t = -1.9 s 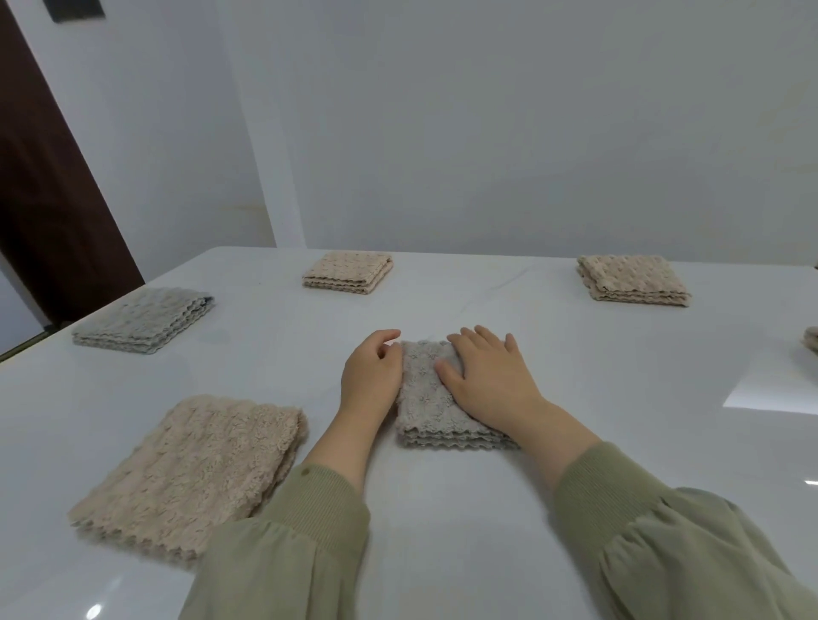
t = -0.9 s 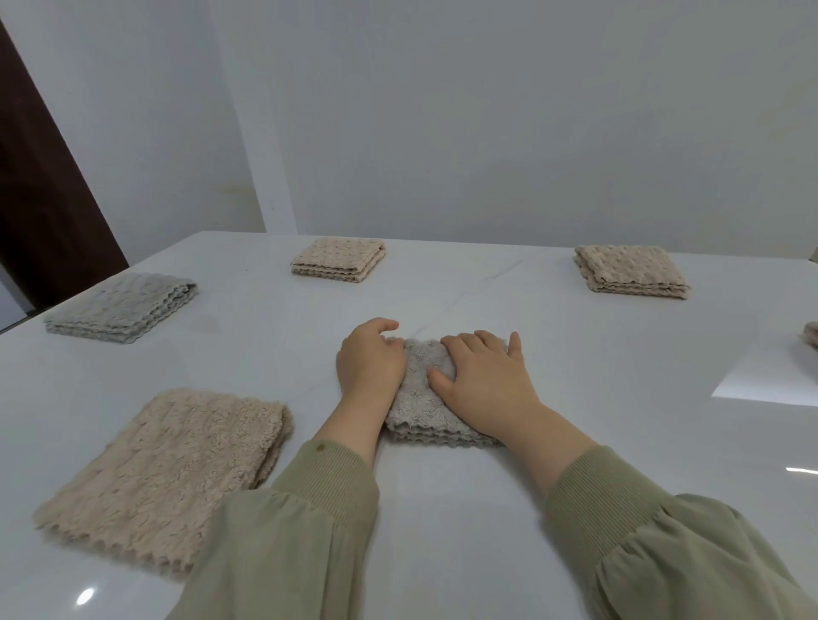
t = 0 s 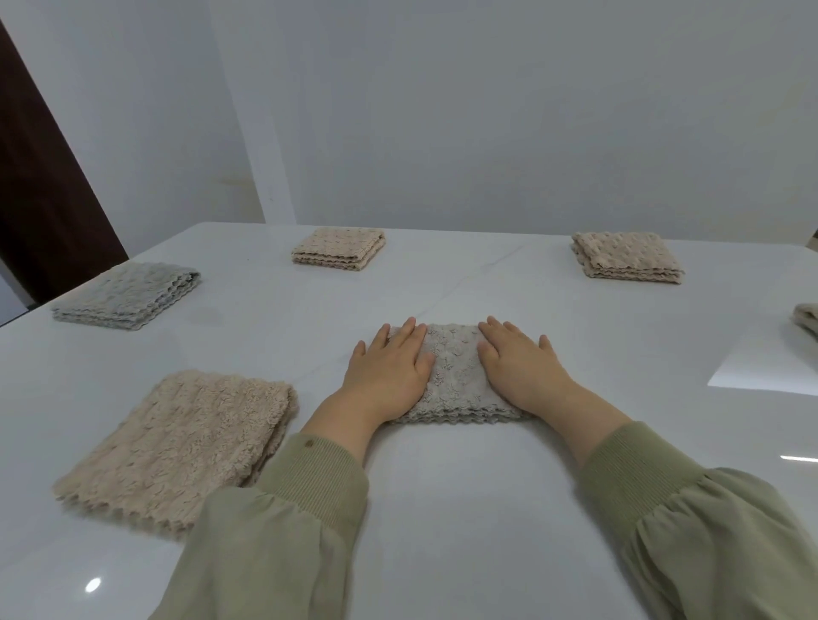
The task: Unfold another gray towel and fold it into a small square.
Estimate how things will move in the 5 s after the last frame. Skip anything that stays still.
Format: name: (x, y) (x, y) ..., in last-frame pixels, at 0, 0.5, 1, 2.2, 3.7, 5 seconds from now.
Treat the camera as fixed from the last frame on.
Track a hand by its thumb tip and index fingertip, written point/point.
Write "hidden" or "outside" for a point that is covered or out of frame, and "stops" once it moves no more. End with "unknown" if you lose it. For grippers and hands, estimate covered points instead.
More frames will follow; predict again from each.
gray folded towel: (454, 371) (463, 368) (452, 342) (671, 504) outside outside
left hand: (428, 348)/(422, 320) (454, 366)/(427, 310) (427, 321)/(425, 320) (631, 450)/(624, 453) (755, 440)/(696, 414) (774, 498)/(703, 421)
right hand: (484, 337)/(482, 321) (471, 331)/(486, 321) (491, 305)/(466, 303) (702, 449)/(706, 467) outside outside

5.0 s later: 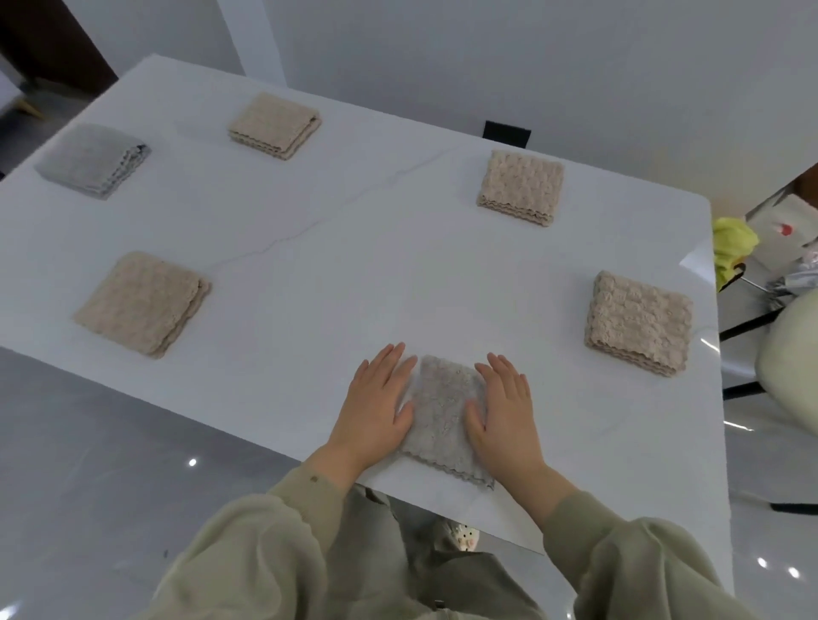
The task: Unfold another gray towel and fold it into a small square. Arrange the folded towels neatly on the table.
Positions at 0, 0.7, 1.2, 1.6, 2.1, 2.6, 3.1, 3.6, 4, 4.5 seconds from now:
beige folded towel: (143, 303) (143, 303) (147, 305) (135, 305) (125, 305) (127, 314) (143, 322) (135, 322) (134, 317) (127, 316)
left hand: (412, 393)/(412, 351) (145, 275)/(156, 248) (113, 260)/(126, 249) (104, 281)/(131, 261) (98, 284)/(116, 260) (105, 270)/(126, 248) (133, 271)/(149, 274) (139, 275)/(159, 273) (68, 292)/(67, 305) (69, 357)/(95, 370)
right hand: (472, 396)/(476, 368) (220, 294)/(243, 273) (187, 295)/(209, 280) (159, 300)/(166, 290) (137, 302)/(181, 287) (197, 310)/(209, 294) (194, 301)/(193, 296) (156, 286)/(177, 274) (160, 279)/(185, 262) (137, 282)/(159, 287)

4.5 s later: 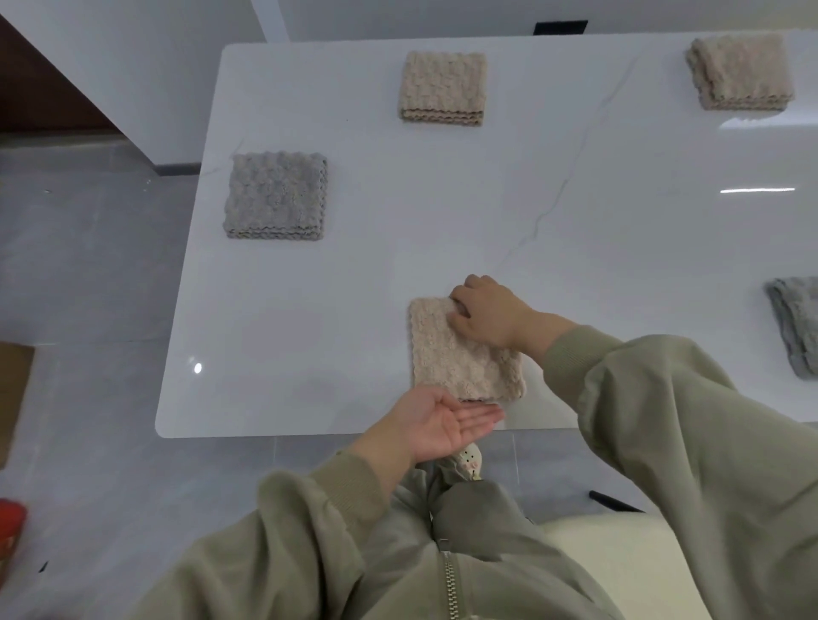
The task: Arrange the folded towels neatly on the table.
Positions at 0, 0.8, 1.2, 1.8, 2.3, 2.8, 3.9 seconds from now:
left hand: (466, 414)/(494, 416) (477, 414)/(504, 425) (444, 314)/(448, 291) (386, 300)/(375, 261) (152, 299)/(136, 236) (136, 219)/(136, 163) (287, 139)/(317, 141)
right hand: (451, 311)/(459, 310) (497, 273)/(487, 266) (487, 308)/(482, 297) (423, 290)/(425, 267) (203, 289)/(232, 251) (178, 229)/(222, 207) (283, 219)/(312, 244)

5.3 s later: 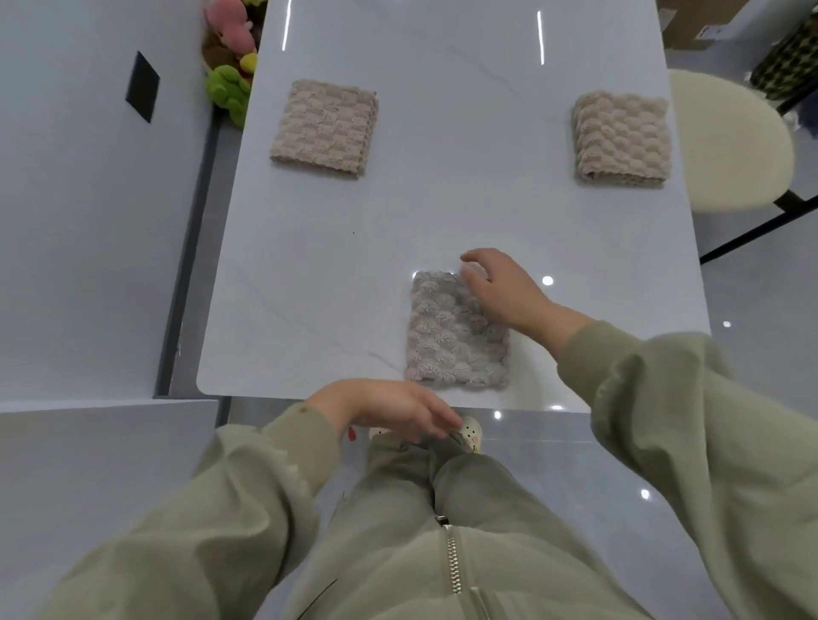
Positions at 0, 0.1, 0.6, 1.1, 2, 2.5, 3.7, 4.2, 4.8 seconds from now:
left hand: (427, 434)/(460, 428) (446, 431)/(483, 407) (457, 410)/(494, 387) (463, 410)/(497, 387) (273, 342)/(250, 288) (169, 304)/(161, 244) (294, 91)/(330, 80) (304, 90)/(308, 91) (320, 72)/(347, 92)
right hand: (463, 265)/(462, 253) (442, 262)/(441, 257) (424, 261)/(422, 267) (472, 265)/(492, 295) (305, 335)/(316, 298) (219, 305)/(245, 272) (282, 152)/(312, 179) (294, 144)/(303, 153) (307, 134)/(306, 138)

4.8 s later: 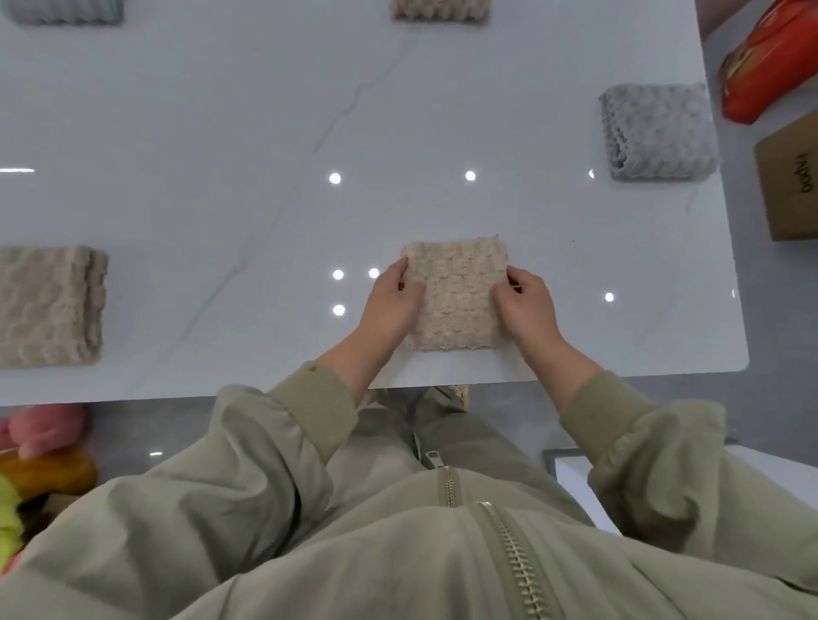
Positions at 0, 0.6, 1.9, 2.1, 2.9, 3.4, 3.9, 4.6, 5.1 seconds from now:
left hand: (415, 280)/(413, 257) (424, 283)/(430, 260) (472, 269)/(485, 241) (433, 239)/(431, 201) (427, 276)/(413, 230) (425, 284)/(418, 241) (204, 358)/(180, 306) outside outside
right hand: (497, 288)/(486, 296) (496, 284)/(479, 290) (471, 353)/(446, 349) (515, 297)/(500, 282) (481, 284)/(501, 242) (475, 285)/(483, 239) (253, 351)/(257, 302) (45, 304)/(56, 255) (42, 299)/(70, 252)

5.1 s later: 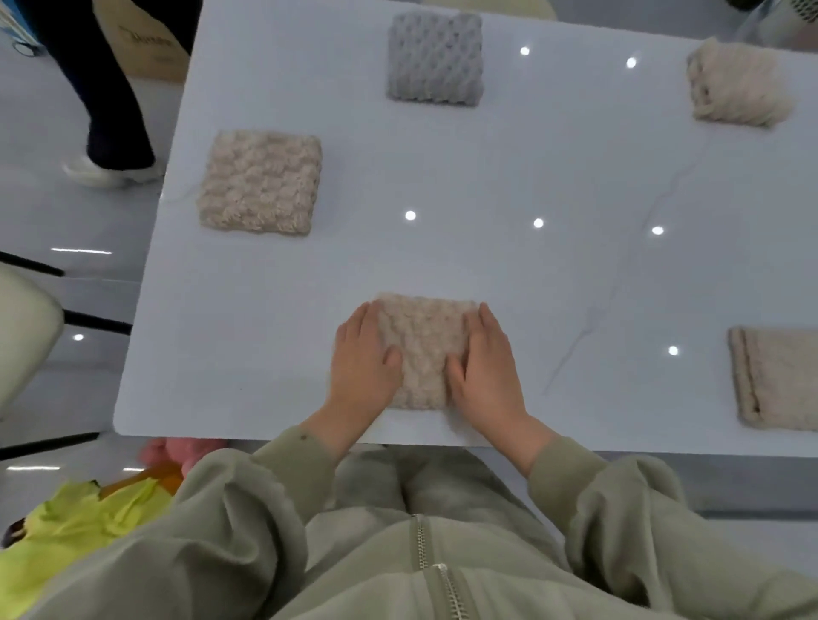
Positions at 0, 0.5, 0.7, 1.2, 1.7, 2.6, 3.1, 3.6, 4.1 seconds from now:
beige folded towel: (426, 352) (431, 354) (431, 356) (433, 359) stops
left hand: (390, 343)/(372, 300) (410, 359)/(388, 310) (401, 360)/(377, 313) (410, 372)/(387, 329) (451, 304)/(436, 312) (465, 322)/(489, 301) (379, 317)/(375, 289) (389, 333)/(380, 303) (405, 338)/(393, 289)
right hand: (452, 350)/(468, 308) (458, 357)/(477, 315) (466, 361)/(476, 324) (471, 378)/(481, 337) (483, 419)/(452, 435) (492, 408)/(484, 417) (514, 354)/(517, 333) (492, 344)/(504, 319) (491, 336)/(505, 309)

